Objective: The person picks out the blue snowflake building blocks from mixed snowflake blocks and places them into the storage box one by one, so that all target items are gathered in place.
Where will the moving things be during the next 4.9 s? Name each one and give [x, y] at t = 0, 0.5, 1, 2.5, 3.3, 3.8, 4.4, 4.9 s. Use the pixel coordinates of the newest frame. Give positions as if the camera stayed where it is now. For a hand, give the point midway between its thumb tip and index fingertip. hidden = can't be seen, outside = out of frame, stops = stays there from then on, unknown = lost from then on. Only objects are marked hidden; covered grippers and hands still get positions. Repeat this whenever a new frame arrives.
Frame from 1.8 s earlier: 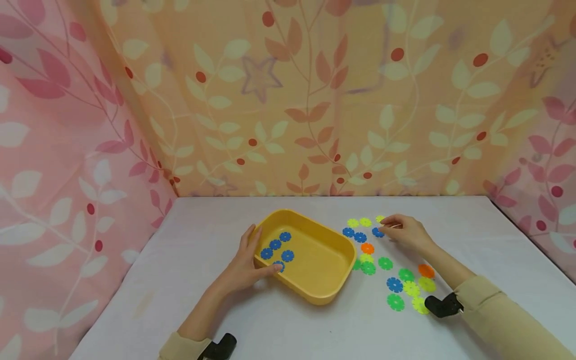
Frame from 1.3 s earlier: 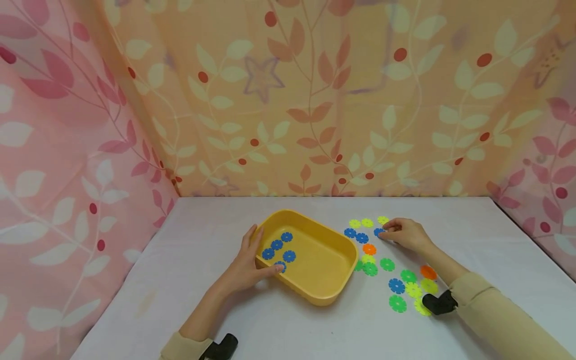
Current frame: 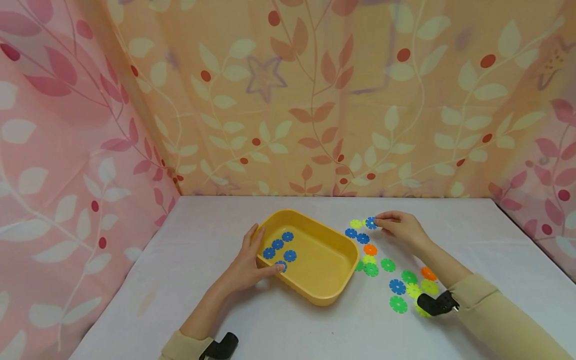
blue snowflake block: [371, 223] [326, 227] [302, 249] stops
right hand: [375, 220] [330, 225] [305, 246] [302, 247] [362, 227] [370, 236] stops

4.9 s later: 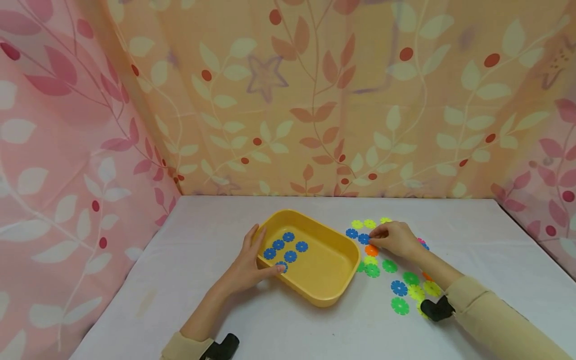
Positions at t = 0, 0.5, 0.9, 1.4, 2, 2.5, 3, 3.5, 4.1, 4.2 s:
blue snowflake block: [364, 239] [347, 222] [310, 255] [298, 277] stops
right hand: [369, 240] [352, 227] [316, 255] [301, 276] [300, 276] [305, 265] [357, 237] [413, 243] [430, 250] [429, 251]

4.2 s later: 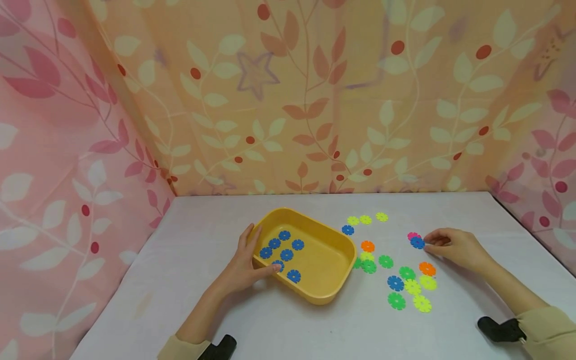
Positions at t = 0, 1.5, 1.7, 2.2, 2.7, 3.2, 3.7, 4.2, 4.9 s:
blue snowflake block: [418, 243] [369, 235] [346, 234] [304, 254] [303, 265] stops
right hand: [425, 246] [377, 238] [352, 241] [309, 255] [305, 264] [307, 264] [313, 237] [348, 219] [354, 232]

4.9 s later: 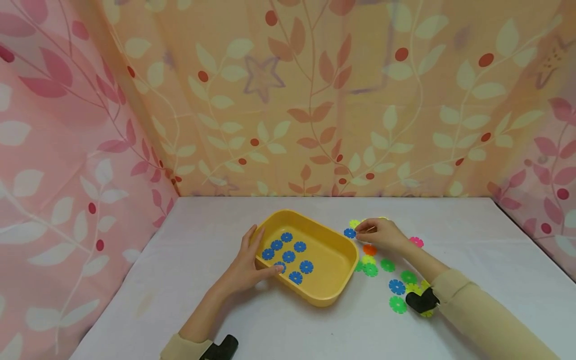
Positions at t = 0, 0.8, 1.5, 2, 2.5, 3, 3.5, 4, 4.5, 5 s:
blue snowflake block: [350, 233] [350, 234] [350, 231] [342, 222] [313, 244] [312, 255] stops
right hand: [356, 235] [355, 235] [356, 234] [347, 227] [319, 248] [317, 257] [318, 259] [321, 254] [355, 248] [393, 268]

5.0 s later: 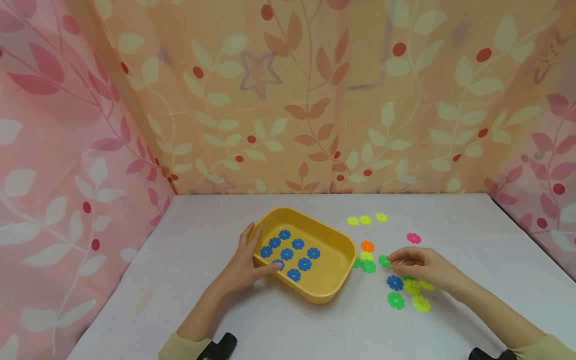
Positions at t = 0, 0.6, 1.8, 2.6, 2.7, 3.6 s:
blue snowflake block: [394, 283] [395, 282] [392, 283] [389, 281] [386, 280] [313, 277]
right hand: [391, 265] [401, 285] [398, 286] [397, 284] [395, 283] [317, 275]

